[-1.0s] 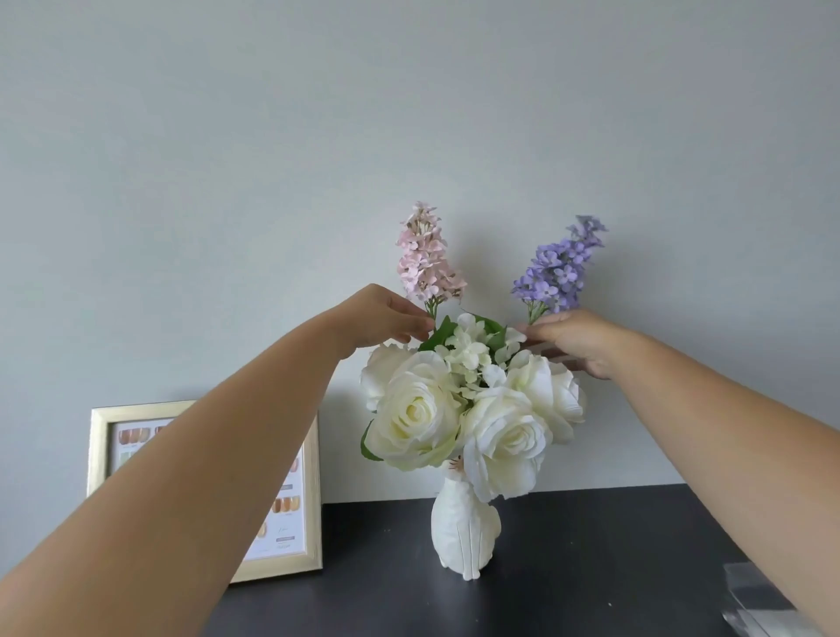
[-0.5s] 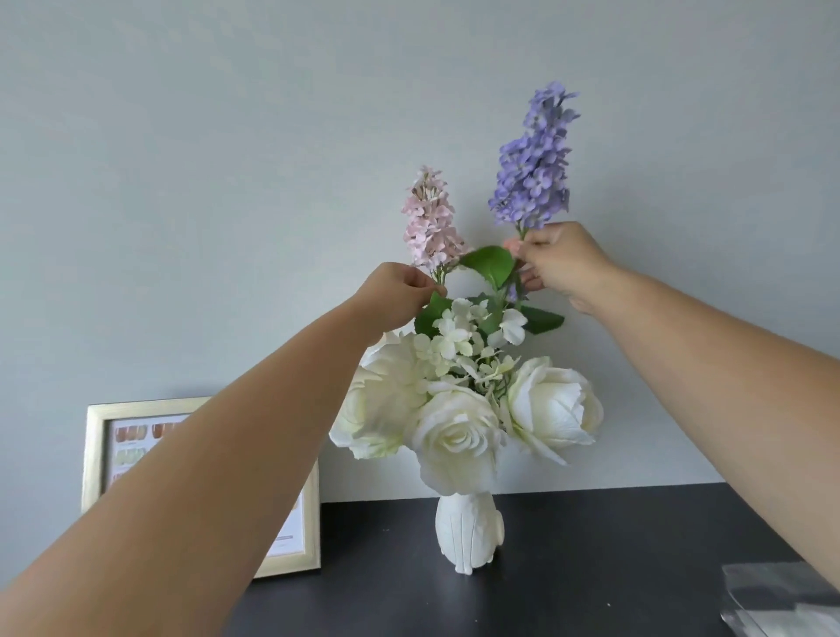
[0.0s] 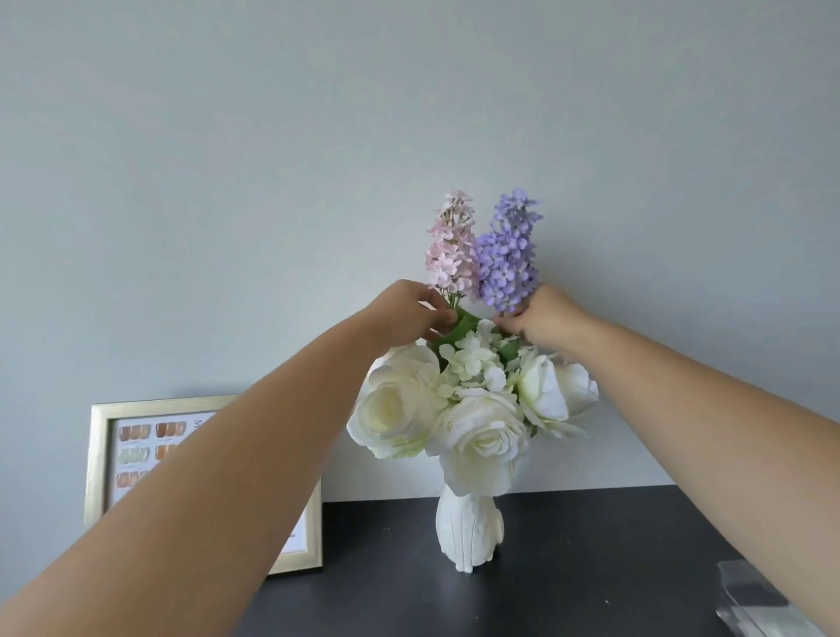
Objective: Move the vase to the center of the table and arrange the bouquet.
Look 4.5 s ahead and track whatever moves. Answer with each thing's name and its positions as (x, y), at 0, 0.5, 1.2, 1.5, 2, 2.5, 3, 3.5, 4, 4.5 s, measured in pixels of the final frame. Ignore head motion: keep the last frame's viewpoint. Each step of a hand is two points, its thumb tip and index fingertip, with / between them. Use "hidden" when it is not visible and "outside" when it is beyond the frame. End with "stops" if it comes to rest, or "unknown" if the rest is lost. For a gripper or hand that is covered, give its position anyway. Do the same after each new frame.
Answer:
pink lilac stem: (453, 252) (458, 274) (456, 283) stops
purple lilac stem: (508, 256) (509, 266) (540, 276) stops
white rose bouquet: (470, 398) (470, 398) (470, 398) (478, 402) (478, 394) (488, 399) (476, 391) stops
left hand: (455, 313)/(446, 318) (457, 340)/(440, 346) (417, 318)/(417, 318) (404, 367)/(394, 338) (439, 356)/(434, 350) (402, 367)/(410, 350) (401, 336)/(419, 331) (413, 403)/(386, 359) (401, 458)/(397, 439) (457, 535)/(440, 488)
right hand: (490, 322)/(498, 317) (488, 330)/(493, 318) (528, 326)/(531, 324) (545, 385)/(553, 345) (528, 340)/(530, 325) (568, 380)/(579, 352) (549, 355)/(542, 332) (569, 394)/(586, 359) (538, 471)/(522, 448) (480, 508)/(477, 480)

